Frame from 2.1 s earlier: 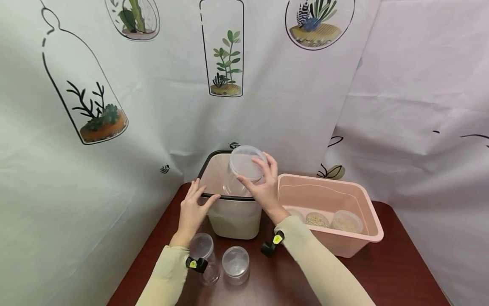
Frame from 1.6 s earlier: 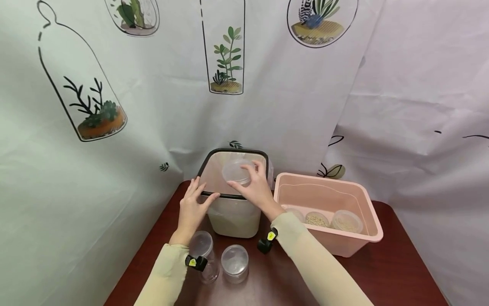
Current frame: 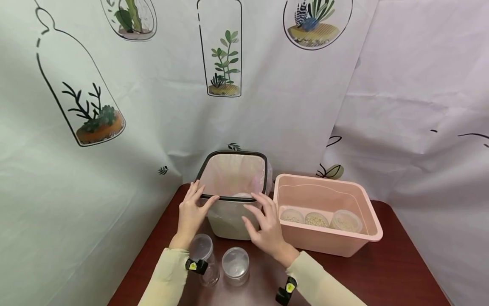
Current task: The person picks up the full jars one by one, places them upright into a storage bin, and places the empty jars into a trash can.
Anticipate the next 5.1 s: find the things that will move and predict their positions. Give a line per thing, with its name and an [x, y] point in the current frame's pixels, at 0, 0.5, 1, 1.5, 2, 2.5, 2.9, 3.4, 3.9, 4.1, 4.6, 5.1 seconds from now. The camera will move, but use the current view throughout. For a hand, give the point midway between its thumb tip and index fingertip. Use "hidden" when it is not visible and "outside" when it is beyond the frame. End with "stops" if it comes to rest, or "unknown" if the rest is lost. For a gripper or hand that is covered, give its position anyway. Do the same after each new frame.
short empty clear jar with lid: [236, 266] [236, 266] [236, 266] [236, 265] [236, 265] [238, 254] [243, 240] [250, 215] [251, 187] [252, 179] [246, 182] [249, 189]
right hand: [240, 213] [235, 247] [233, 263] [230, 271] [230, 271] [234, 260] [240, 246] [249, 221] [250, 193] [249, 183] [241, 184] [241, 188]

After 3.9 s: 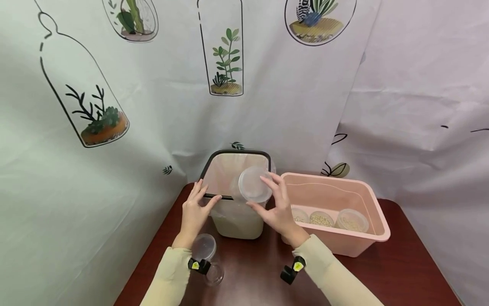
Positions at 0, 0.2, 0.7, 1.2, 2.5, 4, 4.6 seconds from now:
tall empty clear jar with lid: [209, 258] [209, 258] [209, 258] [209, 258] [209, 258] [210, 254] [219, 240]
left hand: [209, 193] [209, 193] [209, 193] [209, 193] [176, 202] [171, 214] [183, 201]
right hand: [252, 192] [251, 183] [244, 184] [244, 188] [210, 239] [204, 252] [216, 238]

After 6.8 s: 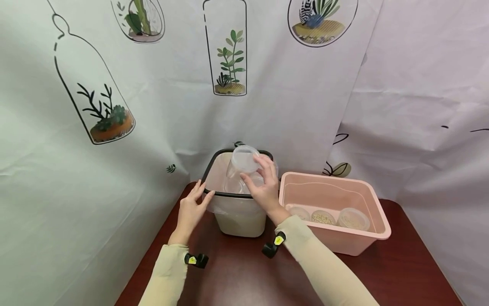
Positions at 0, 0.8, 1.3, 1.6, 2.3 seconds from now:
tall empty clear jar with lid: [241, 170] [235, 173] [233, 172] [234, 170] [233, 181]
right hand: [245, 168] [233, 172] [235, 167] [235, 160] unknown

